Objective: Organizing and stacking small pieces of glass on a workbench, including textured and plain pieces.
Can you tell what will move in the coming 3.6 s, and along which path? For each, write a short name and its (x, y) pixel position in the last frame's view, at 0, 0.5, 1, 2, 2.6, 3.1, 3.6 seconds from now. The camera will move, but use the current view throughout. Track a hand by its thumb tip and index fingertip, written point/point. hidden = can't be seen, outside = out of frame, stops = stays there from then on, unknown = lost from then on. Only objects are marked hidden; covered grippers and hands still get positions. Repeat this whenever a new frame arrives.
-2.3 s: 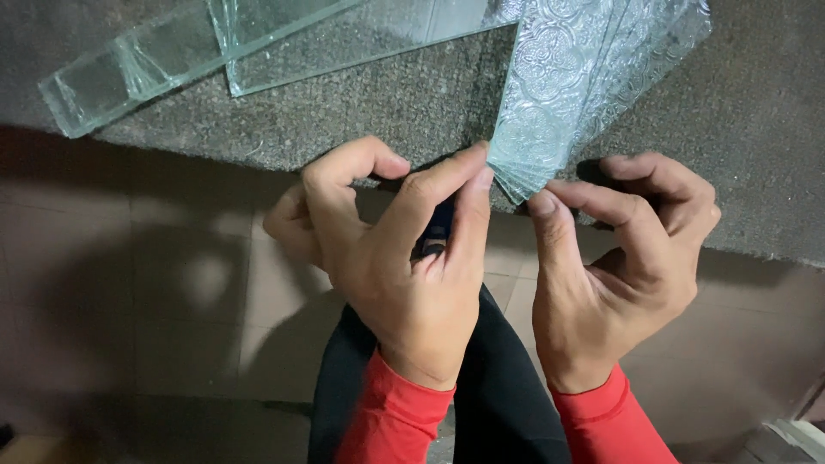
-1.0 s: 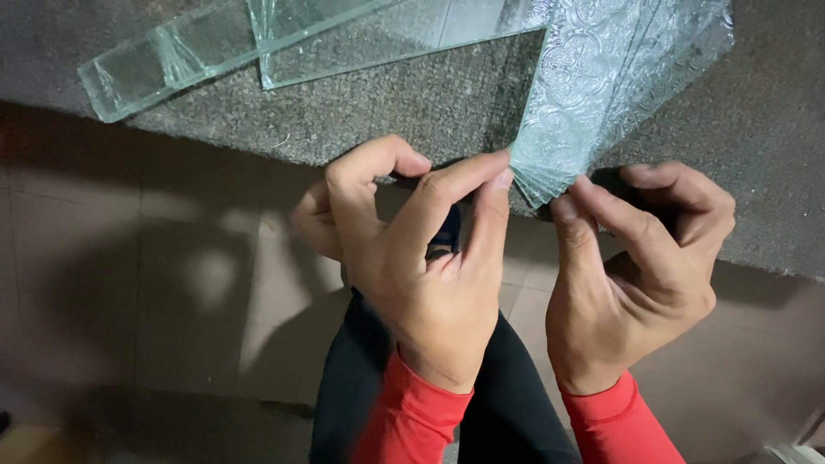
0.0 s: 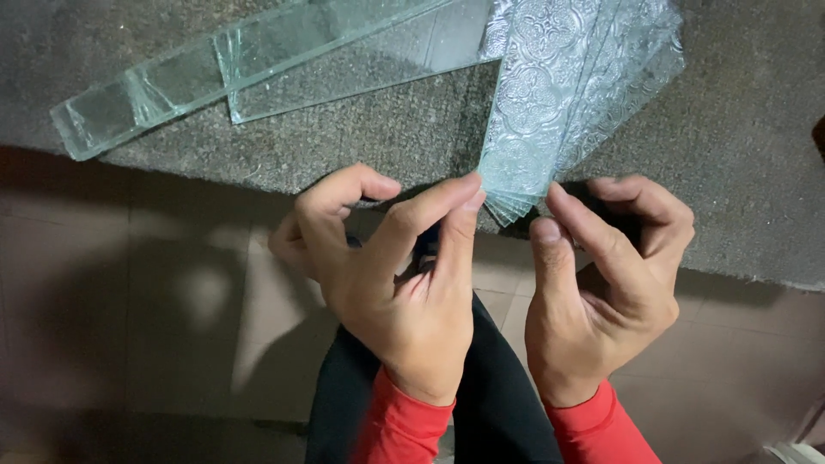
textured glass strip: (535, 84) (541, 60) (546, 60) (567, 29) (567, 15) (568, 13) (569, 8)
left hand: (474, 173)/(469, 179) (469, 171)/(468, 181) (471, 186)/(467, 186) (443, 196)/(436, 177) (480, 172)/(480, 134) (491, 164)/(474, 134) (458, 192)/(385, 137)
right hand: (547, 210)/(560, 191) (561, 212)/(566, 186) (571, 217)/(564, 187) (640, 195)/(633, 136) outside outside outside

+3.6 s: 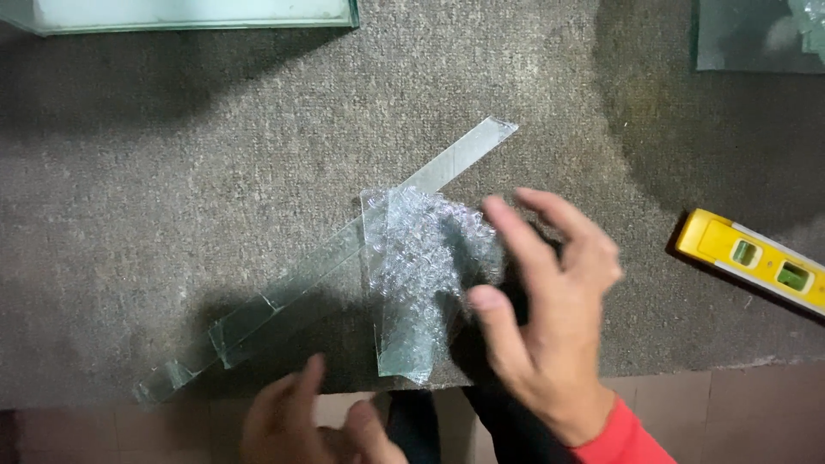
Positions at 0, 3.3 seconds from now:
yellow spirit level: (767, 266) (467, 277)
right hand: (477, 288)/(496, 202) (406, 273)/(444, 237)

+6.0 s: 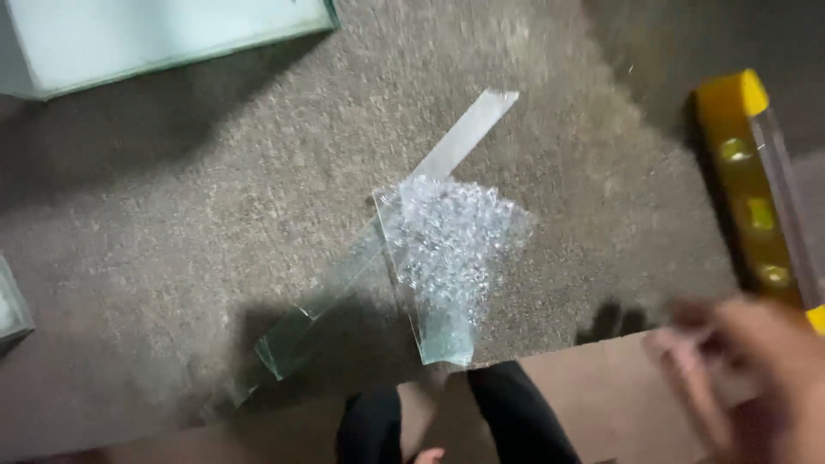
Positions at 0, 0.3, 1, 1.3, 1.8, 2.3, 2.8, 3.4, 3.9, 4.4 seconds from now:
right hand: (666, 343)/(667, 318) (614, 360)/(613, 367) (637, 380)/(630, 370) (566, 376)/(578, 334) (537, 384)/(550, 301) (517, 381)/(530, 334) (520, 381)/(519, 341) (473, 395)/(470, 376) (474, 386)/(471, 370) (473, 387)/(473, 371)

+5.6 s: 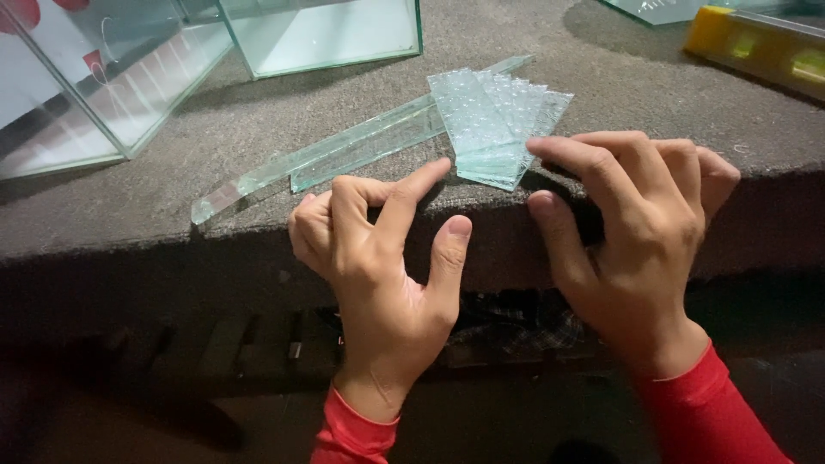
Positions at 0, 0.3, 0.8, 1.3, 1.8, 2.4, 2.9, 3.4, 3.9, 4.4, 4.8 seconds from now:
right hand: (530, 185)/(536, 152) (537, 185)/(531, 166) (544, 185)/(528, 167) (545, 181)/(526, 166) (548, 180)/(525, 168) (549, 187)/(534, 166) (549, 180)/(524, 141) (546, 184)/(524, 154) (547, 183)/(526, 142) (541, 188)/(526, 144) (544, 189)/(529, 144)

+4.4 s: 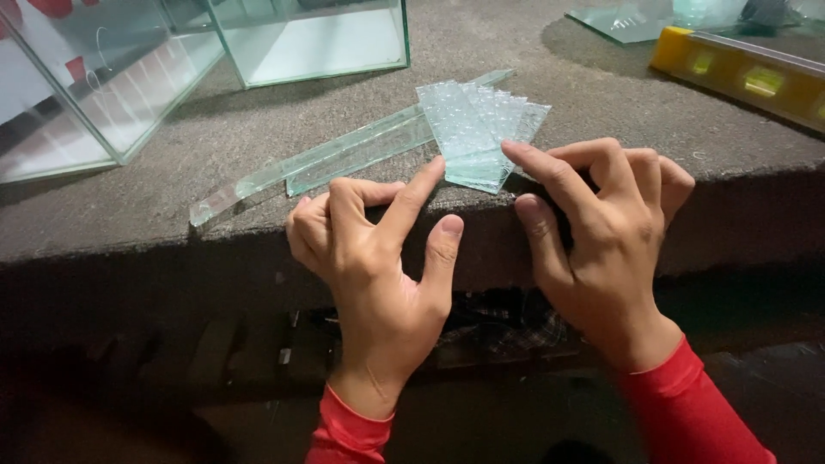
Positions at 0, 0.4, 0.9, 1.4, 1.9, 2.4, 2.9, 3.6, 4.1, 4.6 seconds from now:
textured glass strip: (459, 120) (459, 121) (459, 140) stops
left hand: (452, 216)/(441, 164) (451, 219)/(441, 167) (438, 217)/(434, 185) (407, 270)/(434, 245) (431, 251)/(438, 251) (419, 229)/(450, 231) (22, 244)/outside (48, 240)/(14, 319) (12, 321)/outside outside
right hand: (522, 189)/(508, 149) (525, 190)/(510, 149) (532, 183)/(522, 151) (530, 202)/(523, 198) (627, 71)/(618, 57) (621, 69)/(624, 50) (626, 58)/(621, 45) (722, 50)/(719, 176) (764, 140)/(755, 179) outside

